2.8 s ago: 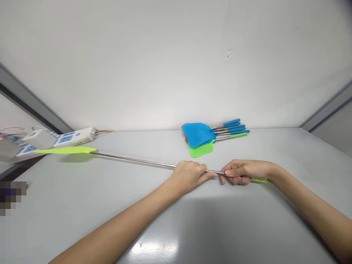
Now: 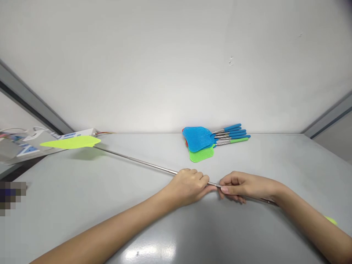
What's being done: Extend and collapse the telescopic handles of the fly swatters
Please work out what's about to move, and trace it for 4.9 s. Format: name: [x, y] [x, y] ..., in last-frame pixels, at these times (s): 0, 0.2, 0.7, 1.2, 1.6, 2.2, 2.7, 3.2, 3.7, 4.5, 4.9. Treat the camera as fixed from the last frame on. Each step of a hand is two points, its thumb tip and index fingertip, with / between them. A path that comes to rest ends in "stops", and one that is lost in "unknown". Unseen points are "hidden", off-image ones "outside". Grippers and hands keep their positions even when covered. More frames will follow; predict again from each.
neon yellow telescopic fly swatter: [171, 172] [168, 174] [201, 179] [215, 189] [221, 185] [213, 196] [211, 200] [217, 196] [217, 195] [211, 205] [211, 206]
left hand: [215, 189]/[201, 185] [211, 186]/[201, 184] [161, 176]/[154, 183] [187, 192]/[179, 195] [161, 182]/[154, 190] [167, 196]/[158, 204] [174, 199]/[165, 207] [171, 199]/[158, 210] [168, 203]/[156, 213] [175, 213]/[163, 222] [179, 215]/[165, 221]
right hand: [222, 190]/[224, 201] [225, 188]/[229, 198] [244, 183]/[241, 190] [229, 192]/[232, 203] [236, 186]/[240, 197] [223, 195]/[229, 209] [218, 200]/[224, 212] [229, 198]/[236, 205] [227, 195]/[237, 204] [219, 206]/[231, 215] [217, 206]/[230, 217]

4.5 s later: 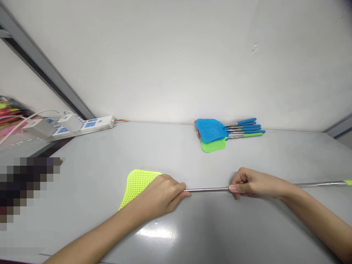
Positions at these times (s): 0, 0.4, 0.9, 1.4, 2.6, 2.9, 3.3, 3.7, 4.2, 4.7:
neon yellow telescopic fly swatter: [223, 189] [223, 191] [208, 193] [202, 187] [205, 184] [212, 180] [206, 194] [203, 191] [211, 181] [208, 190]
left hand: [189, 193]/[177, 200] [192, 195]/[179, 200] [200, 197]/[186, 200] [190, 197]/[190, 179] [178, 181]/[169, 189] [178, 183]/[168, 191] [187, 194]/[178, 203] [189, 192]/[180, 199] [179, 183]/[165, 190] [187, 194]/[175, 200]
right hand: [230, 191]/[241, 201] [228, 192]/[240, 202] [213, 196]/[219, 208] [209, 190]/[213, 203] [212, 191]/[219, 198] [218, 184]/[224, 193] [215, 196]/[218, 206] [210, 196]/[215, 208] [218, 186]/[226, 195] [216, 197]/[232, 194]

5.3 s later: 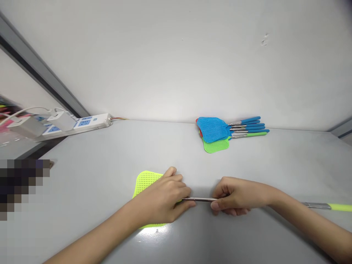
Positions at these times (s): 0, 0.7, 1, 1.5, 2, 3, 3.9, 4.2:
neon yellow telescopic fly swatter: [208, 199] [212, 202] [209, 207] [204, 204] [205, 209] [208, 180] [215, 193] [214, 195]
left hand: [194, 203]/[180, 208] [194, 205]/[183, 211] [197, 211]/[185, 216] [193, 211]/[180, 211] [193, 213]/[185, 219] [178, 178]/[166, 184] [188, 194]/[176, 197] [190, 197]/[177, 200]
right hand: [214, 208]/[219, 218] [219, 206]/[226, 218] [216, 211]/[224, 223] [209, 207]/[215, 222] [208, 210]/[218, 227] [216, 184]/[220, 195] [220, 196]/[234, 202] [218, 197]/[233, 205]

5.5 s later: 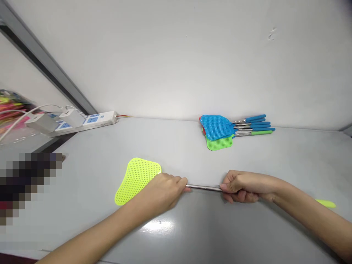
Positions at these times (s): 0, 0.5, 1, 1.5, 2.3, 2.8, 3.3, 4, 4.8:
neon yellow telescopic fly swatter: [215, 189] [206, 190] [213, 176] [216, 187] [215, 195] [213, 195] [213, 198] [207, 201] [212, 190]
left hand: [187, 188]/[178, 193] [198, 192]/[185, 196] [184, 178]/[170, 184] [186, 191]/[175, 196] [195, 198]/[182, 202] [196, 200]/[184, 204] [186, 198]/[180, 204] [200, 224]/[179, 207] [195, 195]/[177, 197]
right hand: [220, 190]/[234, 203] [210, 188]/[219, 208] [225, 180]/[231, 189] [228, 187]/[239, 199] [221, 195]/[236, 207] [216, 197]/[230, 210] [217, 194]/[230, 210] [211, 200]/[221, 215] [226, 196]/[230, 202]

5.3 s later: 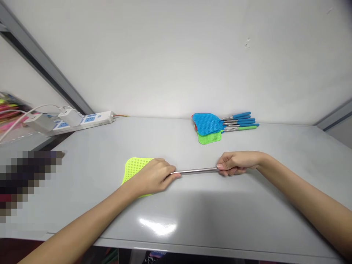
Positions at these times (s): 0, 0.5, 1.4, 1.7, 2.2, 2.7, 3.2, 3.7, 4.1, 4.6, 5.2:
neon yellow telescopic fly swatter: [201, 170] [199, 180] [193, 166] [192, 169] [195, 178] [194, 171] [192, 172] [191, 181] [191, 184] [192, 179] [190, 172]
left hand: [180, 175]/[167, 181] [185, 183]/[171, 188] [175, 168]/[167, 174] [177, 171]/[168, 178] [184, 179]/[175, 184] [181, 173]/[167, 176] [180, 175]/[169, 179] [182, 184]/[172, 186] [184, 186]/[173, 189] [184, 182]/[173, 186] [179, 177]/[173, 179]
right hand: [218, 169]/[227, 175] [211, 179]/[225, 185] [212, 167]/[219, 176] [212, 169]/[219, 178] [206, 179]/[215, 190] [210, 173]/[210, 182] [212, 176]/[222, 182] [213, 186]/[219, 194] [213, 189]/[219, 197] [212, 182]/[216, 191] [211, 172]/[220, 179]

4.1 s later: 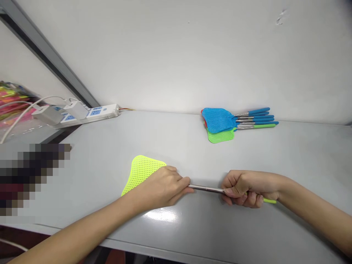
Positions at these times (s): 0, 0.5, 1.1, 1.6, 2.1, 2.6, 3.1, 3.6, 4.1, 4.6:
neon yellow telescopic fly swatter: [200, 188] [201, 182] [200, 175] [201, 186] [202, 192] [201, 178] [201, 181] [201, 189] [202, 190] [200, 177]
left hand: [193, 190]/[180, 191] [193, 185]/[180, 188] [187, 179]/[180, 181] [192, 190]/[180, 189] [194, 194]/[181, 193] [189, 185]/[178, 183] [189, 184]/[180, 190] [193, 191]/[184, 197] [194, 192]/[184, 197] [192, 181]/[181, 188]
right hand: [225, 196]/[232, 206] [225, 189]/[228, 198] [223, 176]/[234, 185] [226, 191]/[234, 202] [227, 198]/[232, 205] [225, 186]/[228, 191] unknown

